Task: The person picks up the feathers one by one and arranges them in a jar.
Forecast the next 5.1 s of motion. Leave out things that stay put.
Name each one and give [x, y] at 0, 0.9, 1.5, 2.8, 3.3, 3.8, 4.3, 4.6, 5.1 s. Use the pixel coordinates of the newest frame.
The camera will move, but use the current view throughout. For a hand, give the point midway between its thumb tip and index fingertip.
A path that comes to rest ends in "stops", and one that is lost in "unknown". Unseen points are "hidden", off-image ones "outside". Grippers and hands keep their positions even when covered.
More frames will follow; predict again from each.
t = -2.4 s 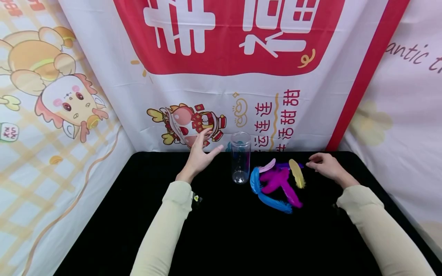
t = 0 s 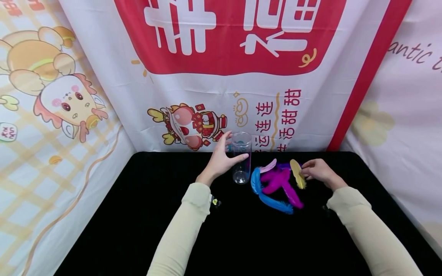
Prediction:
yellow feather: [298, 174] [297, 173] [297, 173] [296, 168] [297, 166] [296, 165] stops
right hand: [297, 170] [293, 170] [292, 170] [293, 166] [293, 165] [291, 164] stops

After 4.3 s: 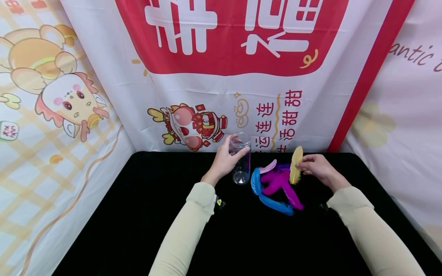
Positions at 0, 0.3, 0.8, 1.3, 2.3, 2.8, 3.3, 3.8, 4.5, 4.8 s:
yellow feather: [296, 165] [295, 164] [296, 162] [295, 160] [292, 156] [288, 152] [286, 149] [283, 146] [281, 141] [280, 140]
right hand: [292, 164] [291, 164] [292, 162] [291, 160] [288, 156] [285, 152] [283, 149] [280, 145] [276, 141] [276, 140]

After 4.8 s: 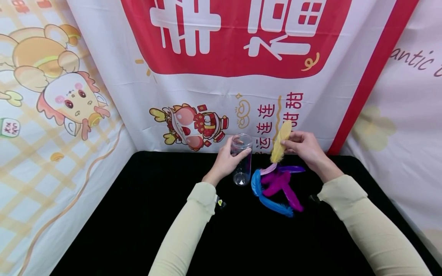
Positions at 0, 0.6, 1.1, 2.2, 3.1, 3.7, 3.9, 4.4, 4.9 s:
yellow feather: [281, 142] [279, 139] [276, 133] [272, 125] [267, 119] [262, 124] [261, 125] [257, 129] [254, 130]
right hand: [277, 141] [276, 138] [272, 133] [268, 125] [262, 120] [258, 126] [257, 128] [253, 131] [250, 133]

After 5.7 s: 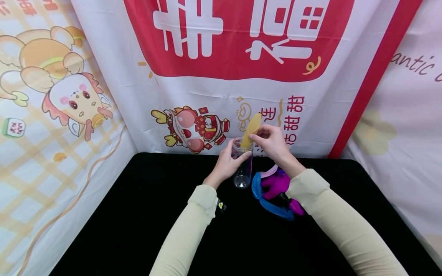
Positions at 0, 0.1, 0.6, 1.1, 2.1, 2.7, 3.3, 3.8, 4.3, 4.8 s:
yellow feather: [251, 132] [250, 133] [248, 134] [242, 173] stops
right hand: [247, 134] [245, 135] [245, 139] [244, 140] [253, 143] [260, 147] [267, 151] [272, 156] [276, 160] [280, 165]

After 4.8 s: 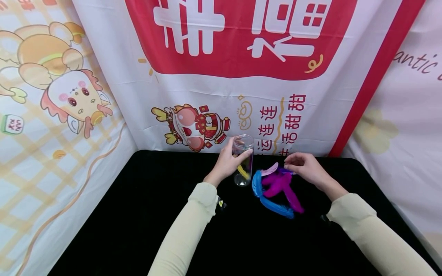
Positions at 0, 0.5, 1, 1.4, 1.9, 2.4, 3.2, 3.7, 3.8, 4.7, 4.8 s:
right hand: [281, 164] [283, 170] [284, 173] [285, 177] [285, 181] [283, 184] [281, 188] [281, 190] [282, 190] [284, 181] [284, 179]

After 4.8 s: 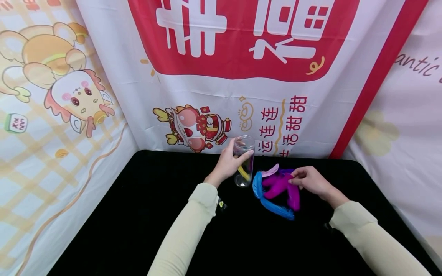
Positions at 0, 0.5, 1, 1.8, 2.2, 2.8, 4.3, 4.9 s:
magenta feather: [294, 192] [290, 186] [290, 183] [288, 179] [287, 178] [285, 177] [282, 168] [281, 163]
right hand: [285, 180] [286, 176] [286, 172] [285, 166] [284, 167] [283, 166] [282, 156] [282, 152]

